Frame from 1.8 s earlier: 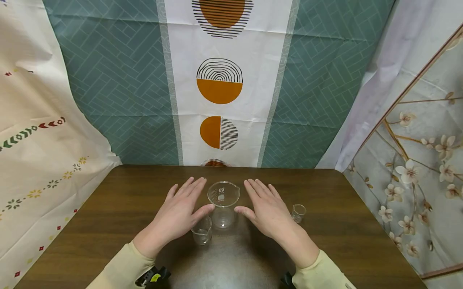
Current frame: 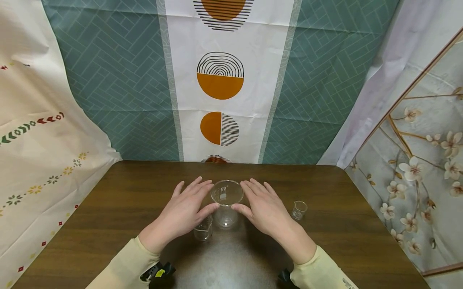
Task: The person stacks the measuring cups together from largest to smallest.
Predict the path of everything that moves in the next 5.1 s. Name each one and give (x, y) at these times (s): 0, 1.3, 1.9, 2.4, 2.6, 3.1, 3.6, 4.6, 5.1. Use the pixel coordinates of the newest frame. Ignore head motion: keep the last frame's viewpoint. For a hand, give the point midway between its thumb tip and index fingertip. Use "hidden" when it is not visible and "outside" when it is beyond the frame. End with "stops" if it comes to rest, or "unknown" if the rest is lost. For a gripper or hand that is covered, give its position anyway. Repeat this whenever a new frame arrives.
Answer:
large glass beaker: (226, 205) (231, 211) (233, 214) stops
left hand: (213, 196) (217, 206) (218, 211) (220, 203) (221, 200) (223, 203) (223, 205) stops
right hand: (235, 196) (238, 200) (240, 202) (243, 201) (244, 204) (242, 206) stops

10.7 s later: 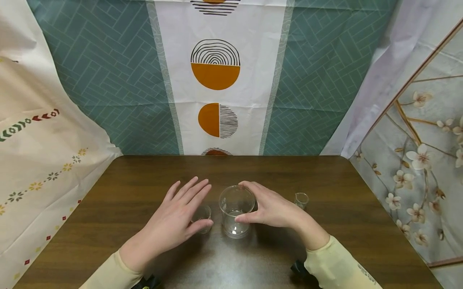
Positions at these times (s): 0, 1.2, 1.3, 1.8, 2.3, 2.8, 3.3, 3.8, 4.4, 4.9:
left hand: (209, 205) (205, 214) (205, 214) (204, 214) stops

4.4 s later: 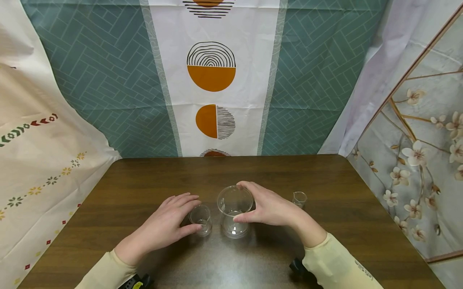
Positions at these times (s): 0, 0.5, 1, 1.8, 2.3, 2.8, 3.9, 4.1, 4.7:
medium glass beaker: (201, 221) (201, 221) (202, 221) (201, 221) (201, 219) (199, 216) (196, 206) (196, 204) (199, 197)
left hand: (199, 215) (200, 216) (200, 216) (200, 216) (199, 214) (197, 211) (193, 201) (194, 199) (196, 194)

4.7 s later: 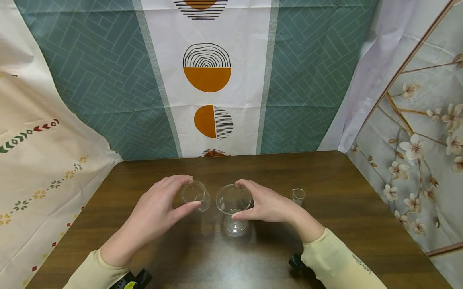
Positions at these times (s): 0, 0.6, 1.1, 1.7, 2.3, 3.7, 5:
medium glass beaker: (196, 196) (198, 193) (201, 191) (207, 189) (215, 187) (223, 191) (228, 197)
left hand: (193, 193) (195, 190) (198, 188) (205, 186) (213, 183) (220, 186) (227, 192)

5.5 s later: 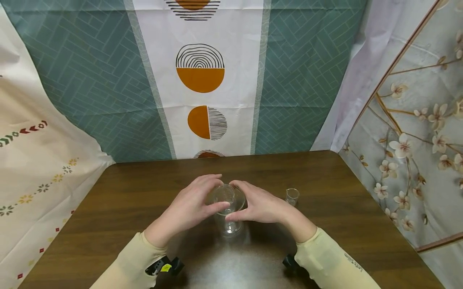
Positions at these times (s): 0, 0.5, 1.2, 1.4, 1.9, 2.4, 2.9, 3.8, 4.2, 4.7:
medium glass beaker: (225, 201) (225, 201) (226, 203) (227, 203) (228, 205) (228, 207) (229, 209) (229, 211) stops
left hand: (224, 198) (225, 197) (226, 198) (226, 199) (226, 201) (228, 202) (228, 204) stops

